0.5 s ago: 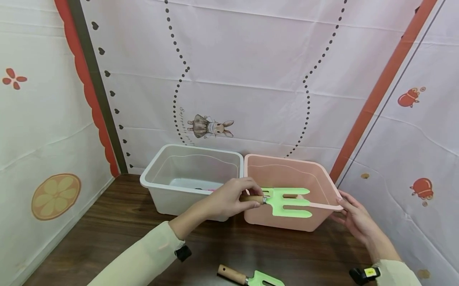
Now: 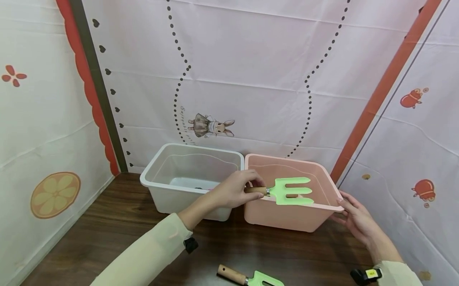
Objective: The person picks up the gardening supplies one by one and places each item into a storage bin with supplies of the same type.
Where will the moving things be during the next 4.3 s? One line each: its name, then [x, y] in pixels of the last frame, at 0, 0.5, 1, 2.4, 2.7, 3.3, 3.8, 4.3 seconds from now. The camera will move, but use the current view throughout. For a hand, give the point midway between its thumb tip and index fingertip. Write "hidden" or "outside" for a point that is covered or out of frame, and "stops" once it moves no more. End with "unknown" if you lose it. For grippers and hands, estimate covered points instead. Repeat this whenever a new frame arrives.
green garden fork with wooden handle: [278, 191] [281, 184] [290, 180] [288, 191] [288, 193] stops
left hand: [262, 193] [265, 187] [275, 183] [276, 193] stops

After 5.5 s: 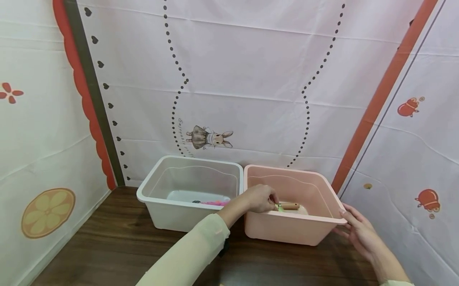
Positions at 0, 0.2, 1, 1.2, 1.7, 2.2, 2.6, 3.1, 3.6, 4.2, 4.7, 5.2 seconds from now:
left hand: [275, 208] [274, 208] [283, 203] [284, 216] [259, 252] [244, 276] [239, 285] outside outside outside outside outside

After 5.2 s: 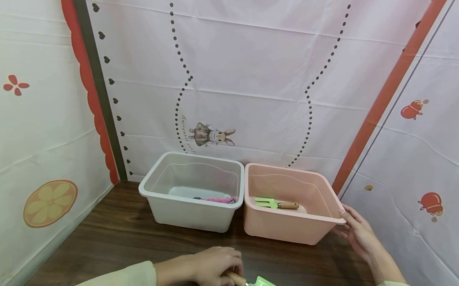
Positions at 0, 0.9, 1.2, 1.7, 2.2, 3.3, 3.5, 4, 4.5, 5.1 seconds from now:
green garden fork with wooden handle: [252, 283] [264, 270] [267, 265] [271, 259] [270, 249] [282, 215] [284, 204] [285, 194] [292, 190] [291, 190]
left hand: [235, 283] [244, 266] [246, 261] [249, 254] [248, 244] [261, 214] [263, 205] [267, 196] [273, 193] [274, 192]

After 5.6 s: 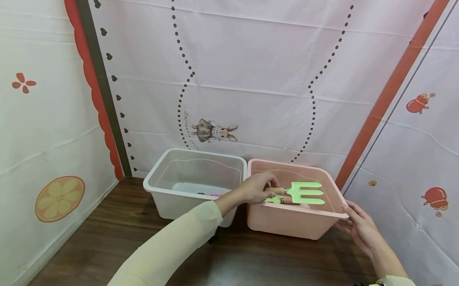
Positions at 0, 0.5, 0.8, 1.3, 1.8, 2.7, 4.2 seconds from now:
green garden fork with wooden handle: [292, 191] [291, 195] [290, 195] [289, 197] [286, 199] [278, 200] hidden
left hand: [275, 192] [274, 195] [274, 195] [274, 195] [273, 195] [275, 192] [270, 174]
right hand: [340, 203] [339, 203] [340, 204] [339, 204] [339, 204] [339, 205] [325, 188]

